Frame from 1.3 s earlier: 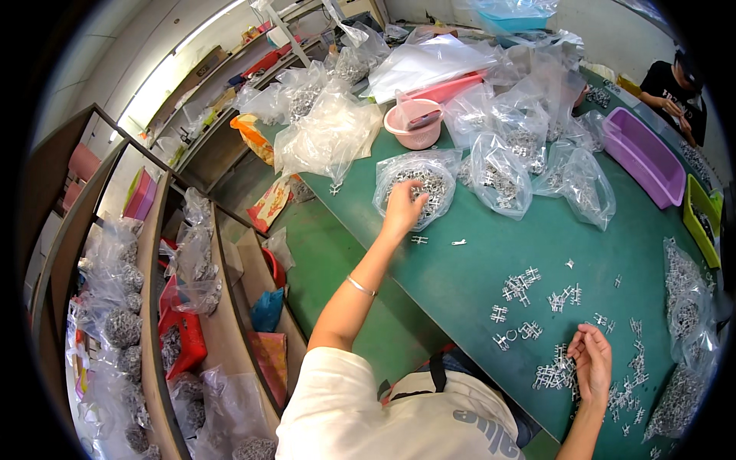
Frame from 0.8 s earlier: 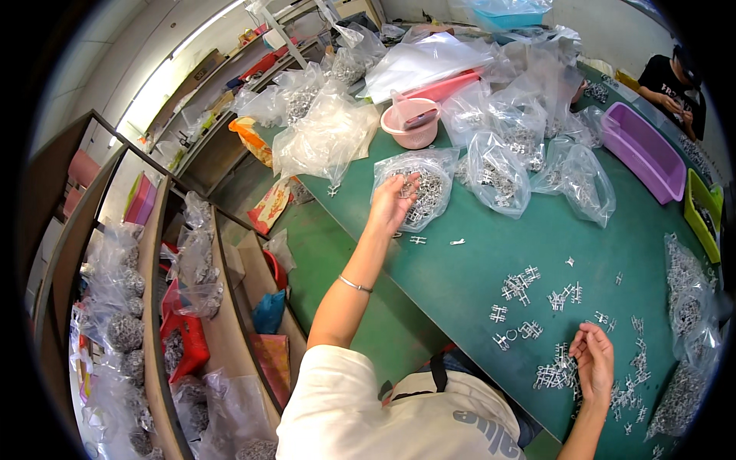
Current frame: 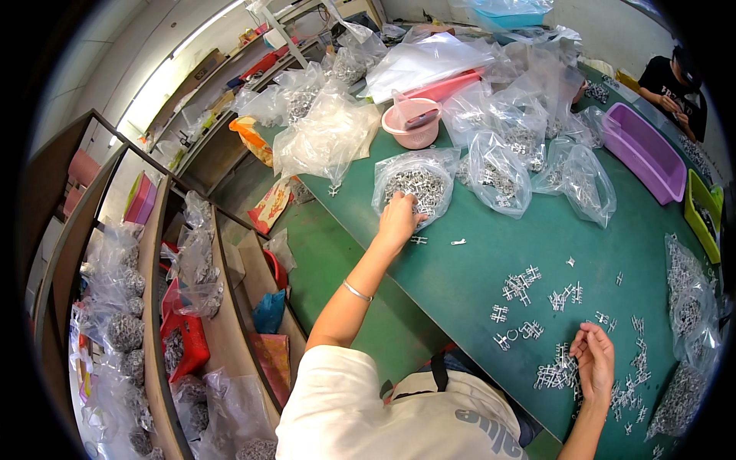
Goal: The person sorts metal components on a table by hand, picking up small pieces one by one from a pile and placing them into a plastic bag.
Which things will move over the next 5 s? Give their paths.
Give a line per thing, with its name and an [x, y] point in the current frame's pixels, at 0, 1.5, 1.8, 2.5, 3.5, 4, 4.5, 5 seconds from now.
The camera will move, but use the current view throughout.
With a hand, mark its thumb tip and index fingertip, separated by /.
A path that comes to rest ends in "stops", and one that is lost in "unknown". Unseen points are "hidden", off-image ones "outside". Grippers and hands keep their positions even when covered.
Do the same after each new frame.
handful of small silver metal pieces: hidden hidden hidden hidden [394, 213] [395, 207] [395, 200] [451, 234]
left hand: [422, 215]/[413, 205] [406, 215]/[398, 211] [410, 216]/[403, 209] [406, 215]/[400, 212] [397, 187]/[399, 186] [414, 206]/[407, 193] [407, 192]/[406, 198] [444, 217]/[458, 225]

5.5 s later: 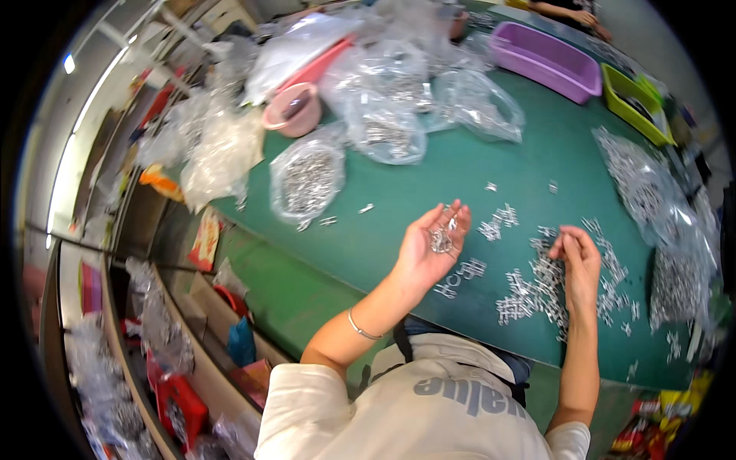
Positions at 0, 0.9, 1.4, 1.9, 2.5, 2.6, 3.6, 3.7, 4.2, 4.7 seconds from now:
handful of small silver metal pieces: [442, 237] [557, 263] [590, 281] hidden hidden hidden hidden hidden hidden hidden
pile of silver metal pieces: [538, 287] [538, 287] [538, 287] [538, 287] [542, 290] [545, 293] [522, 283] [528, 285] [508, 274] [502, 268]
left hand: [444, 199]/[456, 203] [563, 253]/[579, 242] [515, 268]/[537, 264] [481, 287]/[499, 279] [484, 300]/[505, 292] [487, 293]/[509, 282] [486, 290]/[507, 271] [495, 295]/[519, 277] [509, 330]/[529, 319] [505, 338]/[531, 325]
right hand: [563, 238]/[557, 230] [568, 244]/[551, 231] [604, 268]/[596, 261] [633, 248]/[631, 234] [576, 305]/[579, 295] [588, 306]/[593, 293] [536, 312]/[558, 278] [551, 291]/[566, 259] [564, 307]/[563, 286] [567, 243]/[569, 236]

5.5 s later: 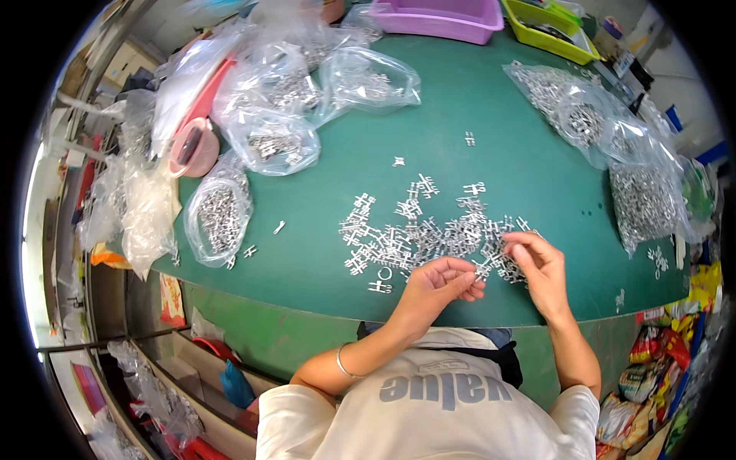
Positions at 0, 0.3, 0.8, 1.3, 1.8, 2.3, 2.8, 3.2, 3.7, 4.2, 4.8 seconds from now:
pile of silver metal pieces: [435, 238] [440, 245] [438, 242] [442, 247] [437, 247] [433, 246] [436, 245] [440, 246] [457, 251] [456, 248] [445, 252]
small bunch of silver metal clasps: hidden hidden hidden hidden hidden [480, 252] [516, 217] [480, 205] [521, 174] [498, 188] [479, 148]
left hand: [469, 276]/[475, 270] [405, 276]/[404, 265] [262, 265]/[254, 259] [420, 276]/[426, 241] [398, 248]/[396, 233] [371, 244]/[376, 223] [428, 272]/[442, 250] [418, 223]/[429, 199] [454, 231]/[462, 214] [447, 224]/[452, 211] [419, 202]/[416, 182]
right hand: [512, 249]/[505, 241] [504, 272]/[507, 238] [532, 238]/[534, 236] [516, 239]/[517, 221] [519, 229]/[521, 226] [480, 251]/[481, 242] [507, 219]/[498, 203] [473, 213]/[472, 197] [526, 150]/[516, 155] [480, 197]/[482, 192] [470, 149]/[472, 138]

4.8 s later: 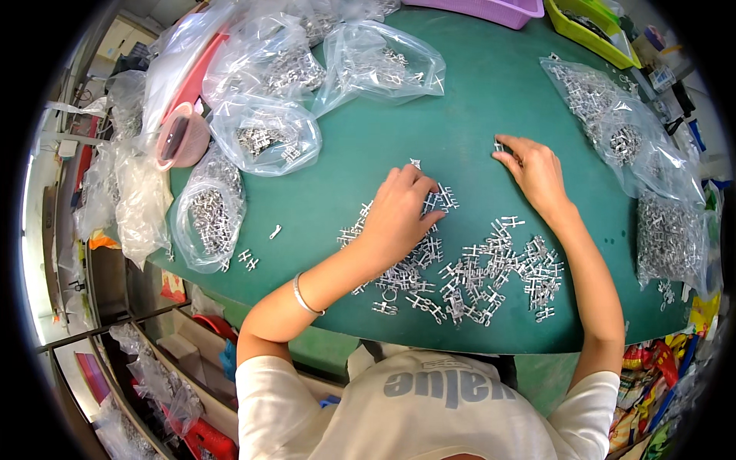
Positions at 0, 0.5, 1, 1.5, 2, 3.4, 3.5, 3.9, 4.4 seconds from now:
small bunch of silver metal clasps: [507, 152] [456, 200] [457, 196] [467, 185] [487, 159] hidden hidden hidden hidden
small bunch of silver metal pieces: hidden [409, 209] [391, 224] [406, 226] [394, 224] hidden hidden hidden hidden
silver metal clasp: hidden hidden hidden hidden hidden hidden hidden [552, 284] [632, 243]
left hand: [434, 210]/[433, 188] [408, 189]/[418, 171] [398, 203]/[411, 192] [430, 226]/[437, 211] [420, 223]/[428, 208] [417, 257]/[423, 246] [434, 284]/[441, 269] [471, 294]/[476, 273] [486, 263]/[489, 241]
right hand: [498, 152]/[500, 139] [453, 215]/[452, 188] [451, 214]/[455, 182] [473, 170]/[475, 182] [493, 156]/[491, 160] [602, 263]/[579, 274] [572, 286]/[567, 273] [556, 292]/[559, 285] [637, 249]/[630, 246]

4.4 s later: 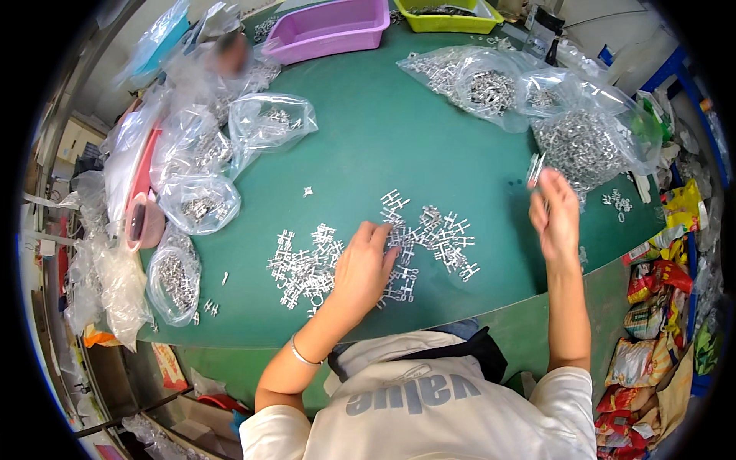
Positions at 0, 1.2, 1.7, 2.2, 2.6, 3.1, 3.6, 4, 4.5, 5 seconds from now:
pile of silver metal pieces: [379, 251] [372, 255] [372, 258] [373, 259] [376, 260] [377, 260] [350, 264] stops
silver metal clasp: [536, 170] [551, 90] hidden hidden hidden hidden hidden hidden hidden hidden
tangled silver metal clasps: hidden hidden hidden hidden hidden [470, 209] [434, 221] [421, 234] stops
left hand: [396, 248]/[390, 228] [393, 241]/[386, 220] [391, 243]/[384, 226] [395, 235]/[393, 212] [388, 232]/[387, 217] [385, 232]/[382, 215] [415, 241]/[414, 227] [409, 239]/[408, 233] [404, 237]/[410, 228] [409, 243]/[411, 243]
right hand: [545, 173]/[536, 175] [549, 76]/[554, 70] [443, 217]/[442, 206] [473, 202]/[475, 201] [455, 232]/[450, 218] [478, 211]/[475, 207] [440, 222]/[438, 217] [424, 234]/[426, 232] [430, 233]/[426, 227] [434, 233]/[431, 227]

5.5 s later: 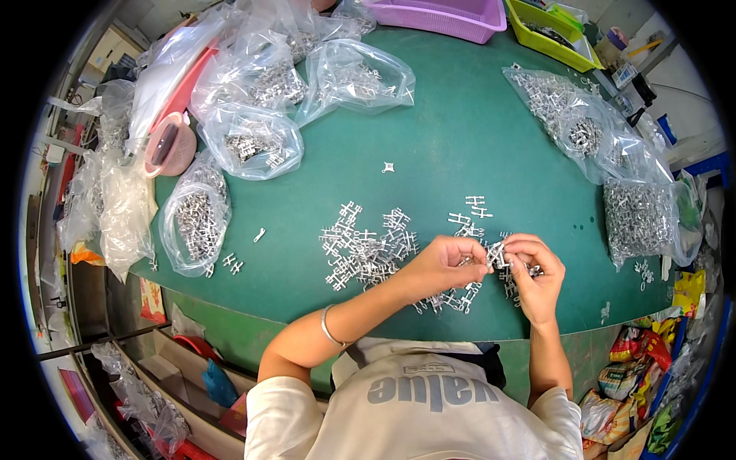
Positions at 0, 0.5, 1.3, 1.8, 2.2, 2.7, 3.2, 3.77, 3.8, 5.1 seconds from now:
small bunch of silver metal pieces: [465, 260] [461, 263] hidden hidden [458, 258] [460, 259] [465, 269] [430, 228] [428, 229] hidden
tangled silver metal clasps: [497, 255] [493, 257] [494, 261] [491, 261] [492, 256] [494, 259] [499, 271] hidden hidden hidden
left hand: [487, 269]/[485, 271] [482, 272]/[483, 270] [486, 260]/[484, 274] [482, 255]/[479, 270] [483, 255]/[483, 259] [487, 259]/[487, 255] [488, 274]/[490, 267] [454, 226]/[454, 226] [454, 228]/[454, 227] [438, 216]/[441, 203]
right hand: [509, 253]/[507, 247] [500, 262]/[493, 256] [502, 259]/[502, 265] [499, 260]/[498, 266] [496, 261]/[493, 247] [497, 267]/[492, 251] [503, 275]/[496, 264] [514, 250]/[517, 235] [507, 249]/[510, 233] [476, 232]/[478, 219]

